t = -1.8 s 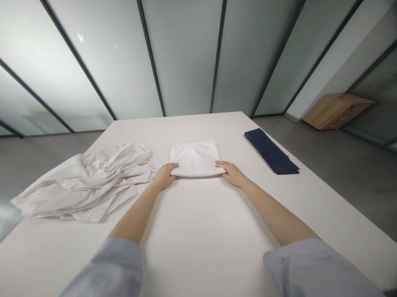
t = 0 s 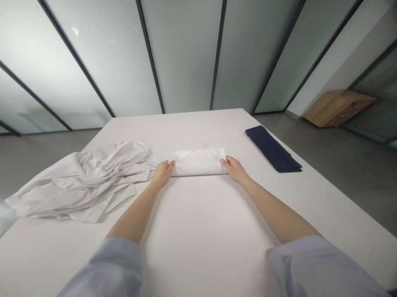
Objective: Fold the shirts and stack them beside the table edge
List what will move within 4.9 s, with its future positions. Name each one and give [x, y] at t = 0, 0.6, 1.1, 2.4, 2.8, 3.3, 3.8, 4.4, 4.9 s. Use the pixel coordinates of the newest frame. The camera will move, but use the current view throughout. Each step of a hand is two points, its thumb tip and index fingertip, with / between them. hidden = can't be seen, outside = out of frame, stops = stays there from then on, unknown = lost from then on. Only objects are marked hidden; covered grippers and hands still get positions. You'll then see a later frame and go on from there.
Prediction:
white shirt: [197, 163] [198, 164] [196, 166] [199, 166] [217, 162] [255, 147] [275, 136] [201, 138] [183, 175]
left hand: [173, 162]/[172, 169] [175, 163]/[173, 154] [194, 161]/[189, 154] [171, 156]/[171, 154] [171, 156]/[171, 155] [172, 157]/[171, 155] [172, 157]/[171, 156] [181, 152]/[191, 152] [154, 147]/[166, 149]
right hand: [221, 160]/[226, 166] [220, 162]/[221, 153] [199, 159]/[199, 154] [199, 162]/[209, 162] [219, 158]/[227, 159] [257, 139]/[266, 142] [287, 125]/[296, 130] [206, 146]/[213, 146] [193, 188]/[188, 179]

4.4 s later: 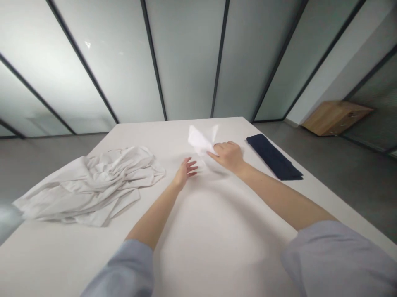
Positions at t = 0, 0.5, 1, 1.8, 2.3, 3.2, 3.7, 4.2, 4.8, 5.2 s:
white shirt: [205, 145] [186, 181] [190, 184] [193, 172] [197, 177] [250, 162] [274, 147] [272, 148] [269, 148] [274, 153]
left hand: [185, 159]/[194, 159] [159, 153]/[170, 155] [178, 173]/[178, 169] [190, 172]/[184, 163] [191, 176]/[186, 164] [186, 169]/[180, 159] [185, 169]/[178, 160] [185, 169]/[178, 160] [185, 170]/[180, 161] [185, 172]/[183, 166]
right hand: [209, 153]/[215, 153] [196, 194]/[191, 185] [207, 185]/[204, 179] [199, 168]/[202, 163] [200, 176]/[200, 172] [253, 155]/[257, 155] [278, 134]/[284, 137] unknown

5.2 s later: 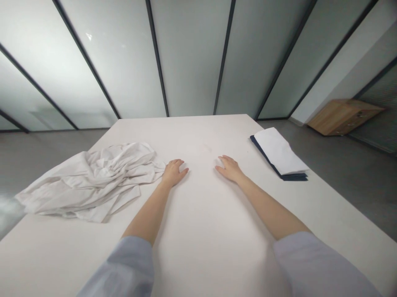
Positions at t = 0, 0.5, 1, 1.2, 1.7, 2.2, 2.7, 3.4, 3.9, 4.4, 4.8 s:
white collared shirt: [101, 171] [101, 171] [101, 171] [101, 171] [101, 171] [101, 171] [114, 169] [183, 157] [190, 155] [189, 156] [197, 168]
left hand: [187, 169]/[184, 163] [186, 171]/[185, 164] [186, 171]/[184, 164] [186, 171]/[185, 164] [186, 171]/[184, 164] [162, 168]/[159, 156] [111, 156]/[110, 156] [205, 172]/[203, 160] [198, 174]/[197, 164] [200, 170]/[197, 164] [200, 170]/[198, 163]
right hand: [217, 168]/[218, 159] [217, 169]/[216, 162] [217, 169]/[217, 163] [217, 169]/[216, 163] [217, 169]/[216, 163] [217, 169]/[216, 163] [217, 169]/[215, 163] [237, 156]/[240, 148] [218, 167]/[221, 160] [216, 166]/[221, 172] [206, 178]/[200, 181]

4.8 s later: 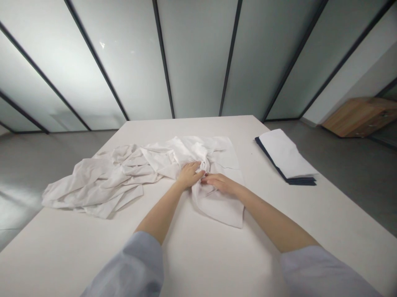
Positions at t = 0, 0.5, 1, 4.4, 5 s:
white collared shirt: [200, 169] [212, 181] [211, 175] [203, 189] [208, 186]
left hand: [202, 171]/[201, 164] [197, 173]/[199, 166] [199, 172]/[194, 163] [180, 165]/[182, 163] [183, 170]/[181, 160]
right hand: [208, 179]/[201, 182] [219, 164]/[221, 160] [224, 166]/[224, 161] [212, 177]/[207, 170] [278, 141]/[279, 135]

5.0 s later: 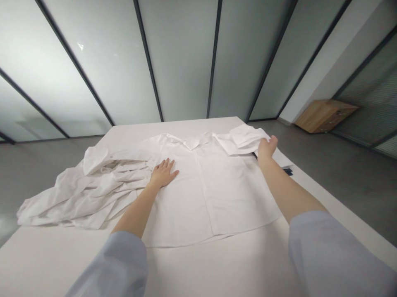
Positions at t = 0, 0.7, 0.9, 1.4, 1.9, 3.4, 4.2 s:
white collared shirt: [202, 186] [201, 194] [202, 200] [202, 205] [199, 197] [202, 199] [204, 200]
left hand: [177, 172]/[173, 162] [183, 174]/[178, 165] [182, 180]/[177, 170] [188, 157]/[183, 144] [184, 136]/[179, 132] [182, 168]/[173, 160] [192, 170]/[186, 163]
right hand: [260, 139]/[260, 134] [215, 171]/[215, 164] [216, 175]/[216, 169] [215, 164]/[214, 165] [215, 164]/[214, 166] [216, 169]/[219, 160] [250, 149]/[248, 148]

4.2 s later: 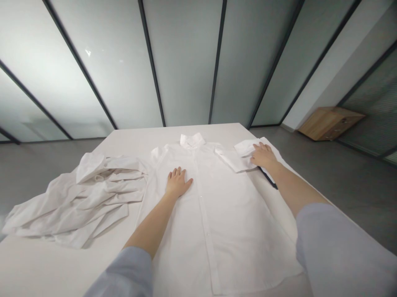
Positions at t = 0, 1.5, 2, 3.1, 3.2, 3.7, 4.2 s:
white collared shirt: [203, 210] [200, 206] [197, 204] [202, 208] [202, 207] stops
left hand: [191, 179]/[185, 170] [170, 173]/[170, 168] [160, 205]/[160, 194] [178, 180]/[176, 171] stops
right hand: [252, 157]/[250, 156] [225, 168]/[222, 170] [226, 167]/[225, 166] [227, 165]/[231, 160] [224, 162]/[227, 156] [221, 149]/[223, 148] [225, 146]/[226, 148]

